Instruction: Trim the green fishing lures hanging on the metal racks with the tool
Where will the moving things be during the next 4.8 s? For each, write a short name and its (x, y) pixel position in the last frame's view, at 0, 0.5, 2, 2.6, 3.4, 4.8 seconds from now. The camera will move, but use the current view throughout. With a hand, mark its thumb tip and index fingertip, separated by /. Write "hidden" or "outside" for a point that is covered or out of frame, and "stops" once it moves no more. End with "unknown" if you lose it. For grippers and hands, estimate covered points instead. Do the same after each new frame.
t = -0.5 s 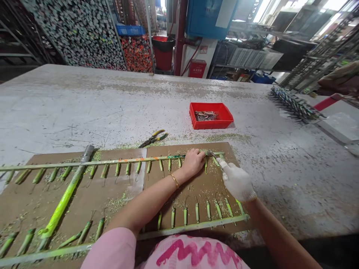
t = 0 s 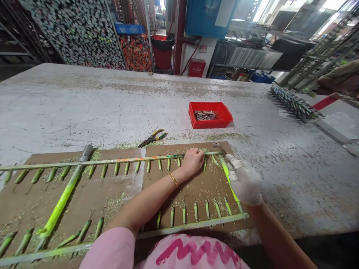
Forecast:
small metal hand tool: (223, 152) (215, 159) (229, 150) (226, 154) (221, 159) (228, 153)
right hand: (231, 169)/(225, 157) (229, 168)/(221, 156) (231, 167)/(226, 155) (231, 168)/(225, 155) (224, 164)/(223, 156) (226, 164)/(224, 155)

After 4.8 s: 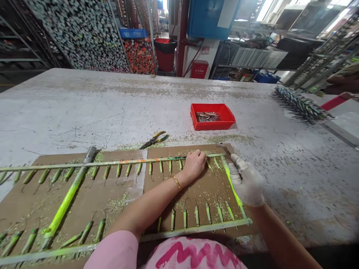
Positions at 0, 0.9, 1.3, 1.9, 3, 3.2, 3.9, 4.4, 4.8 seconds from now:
small metal hand tool: (229, 155) (218, 162) (229, 155) (225, 158) (217, 160) (226, 156) (223, 158) (225, 161) (229, 155)

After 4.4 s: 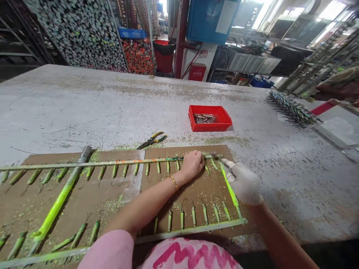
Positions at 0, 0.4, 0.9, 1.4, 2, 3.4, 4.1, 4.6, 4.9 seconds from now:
small metal hand tool: (221, 161) (225, 155) (216, 163) (221, 158) (214, 159) (212, 159) (210, 160) (228, 154) (223, 154)
right hand: (227, 167)/(223, 158) (226, 166)/(224, 157) (225, 170)/(220, 160) (223, 166)/(222, 156) (219, 166)/(215, 158) (223, 169)/(220, 159) (224, 171)/(218, 160) (227, 167)/(226, 156) (227, 167)/(226, 155)

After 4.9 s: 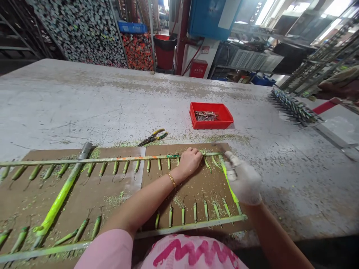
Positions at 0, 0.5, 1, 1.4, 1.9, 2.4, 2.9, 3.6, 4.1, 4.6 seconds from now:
small metal hand tool: (224, 153) (212, 158) (233, 150) (231, 154) (222, 157) (223, 155) (224, 157) (227, 153) (214, 157) (219, 153)
right hand: (228, 166)/(227, 154) (225, 170)/(219, 158) (229, 166)/(229, 153) (229, 166)/(227, 155) (228, 167)/(226, 156) (230, 169)/(227, 158) (230, 169)/(228, 158) (232, 167)/(229, 154) (226, 167)/(220, 156) (226, 167)/(221, 154)

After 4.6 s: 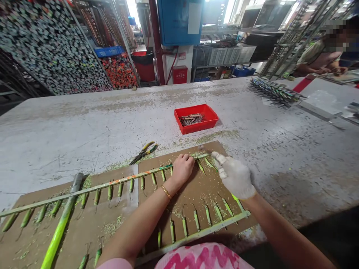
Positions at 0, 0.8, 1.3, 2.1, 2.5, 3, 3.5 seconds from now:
small metal hand tool: (210, 153) (206, 157) (203, 159) (214, 152) (206, 158) (209, 155) (203, 159)

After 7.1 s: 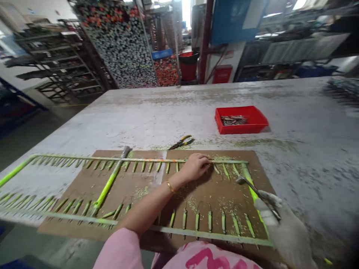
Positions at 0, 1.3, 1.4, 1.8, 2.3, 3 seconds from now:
small metal hand tool: hidden (276, 198) (273, 192) (249, 169) stops
left hand: (210, 166)/(212, 166) (229, 166)/(226, 164) (229, 165)/(226, 163) (229, 164)/(227, 165) (229, 163)/(228, 165) (230, 161)/(228, 165)

